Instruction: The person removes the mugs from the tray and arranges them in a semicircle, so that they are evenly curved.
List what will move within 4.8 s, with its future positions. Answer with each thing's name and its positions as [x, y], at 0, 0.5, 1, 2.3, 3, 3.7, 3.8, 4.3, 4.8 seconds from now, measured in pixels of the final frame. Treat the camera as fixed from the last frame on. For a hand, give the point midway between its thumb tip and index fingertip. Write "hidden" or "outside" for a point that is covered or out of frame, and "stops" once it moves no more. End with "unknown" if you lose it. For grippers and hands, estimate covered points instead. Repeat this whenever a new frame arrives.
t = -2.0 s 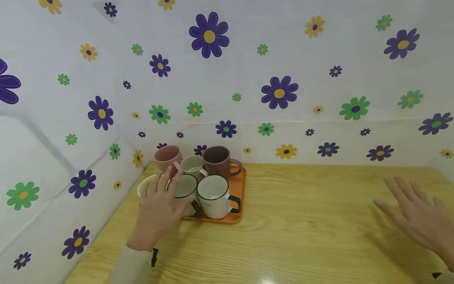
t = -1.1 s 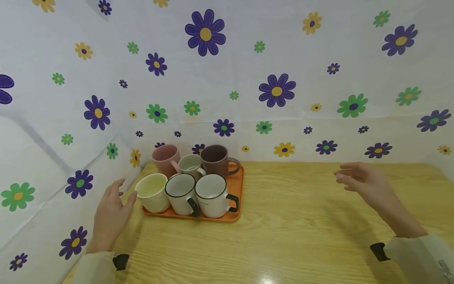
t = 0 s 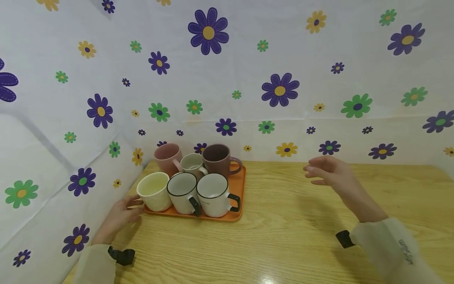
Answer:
white mug with black rim and handle: [214, 196] [214, 196] [214, 196] [214, 196] [214, 196] [214, 194] [214, 194] [215, 194] [223, 189]
right hand: [306, 165] [291, 163] [273, 166] [248, 178] [236, 188] [230, 193] [229, 193] [230, 190] [239, 182]

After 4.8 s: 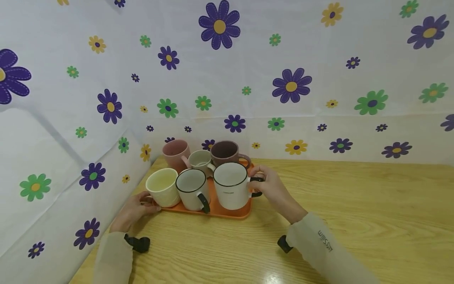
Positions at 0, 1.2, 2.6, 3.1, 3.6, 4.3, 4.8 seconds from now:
white mug with black rim and handle: [232, 186] [259, 183] [273, 192] [276, 193] [279, 194] [283, 195] [283, 196]
right hand: [248, 180] [276, 176] [291, 186] [294, 191] [296, 192] [299, 195] [303, 179]

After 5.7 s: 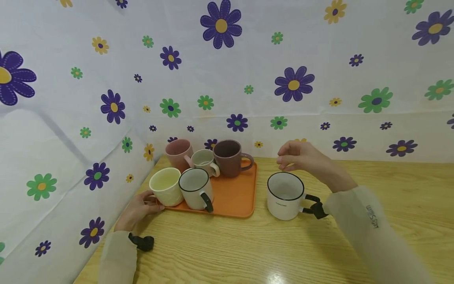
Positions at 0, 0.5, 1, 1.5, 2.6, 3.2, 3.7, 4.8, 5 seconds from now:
white mug with black rim and handle: [196, 189] [196, 189] [196, 189] [196, 189] [196, 189] [197, 189] [203, 189] [224, 154] [229, 152]
right hand: [278, 158] [257, 159] [237, 169] [228, 181] [211, 191] [207, 193] [215, 185] [240, 151] [246, 148]

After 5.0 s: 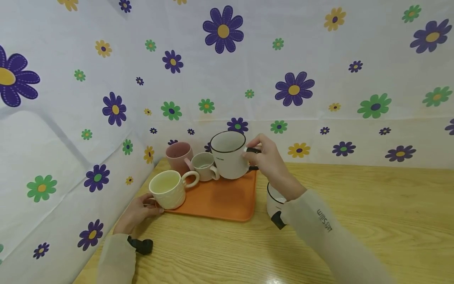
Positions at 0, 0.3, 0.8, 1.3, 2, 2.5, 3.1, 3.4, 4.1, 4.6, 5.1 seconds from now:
white mug with black rim and handle: [230, 155] [239, 149] [256, 145] [270, 145] [286, 149] [294, 154] [296, 163] [296, 169] [294, 174] stops
right hand: [247, 151] [256, 146] [272, 141] [286, 143] [302, 147] [309, 153] [310, 163] [310, 168] [306, 179] stops

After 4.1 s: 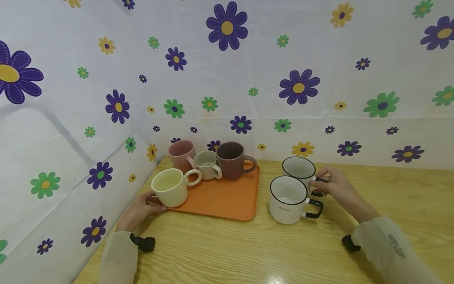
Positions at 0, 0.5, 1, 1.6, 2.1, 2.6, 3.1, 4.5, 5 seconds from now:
right hand: [310, 179] [312, 180] [311, 180] [318, 158] [294, 140] [266, 136] [249, 141] [220, 164] [213, 169]

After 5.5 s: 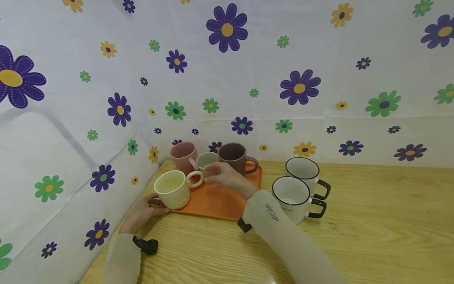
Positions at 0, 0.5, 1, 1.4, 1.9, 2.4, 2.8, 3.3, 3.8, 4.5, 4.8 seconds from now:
cream yellow mug: [172, 189] [172, 189] [172, 189] [172, 190] [172, 190] [175, 189] [177, 189] [185, 175] [193, 169] [207, 157] [219, 153]
right hand: [206, 175] [203, 174] [200, 175] [201, 175] [196, 182] [192, 188] [194, 185] [203, 173] [211, 166] [227, 156] [239, 153]

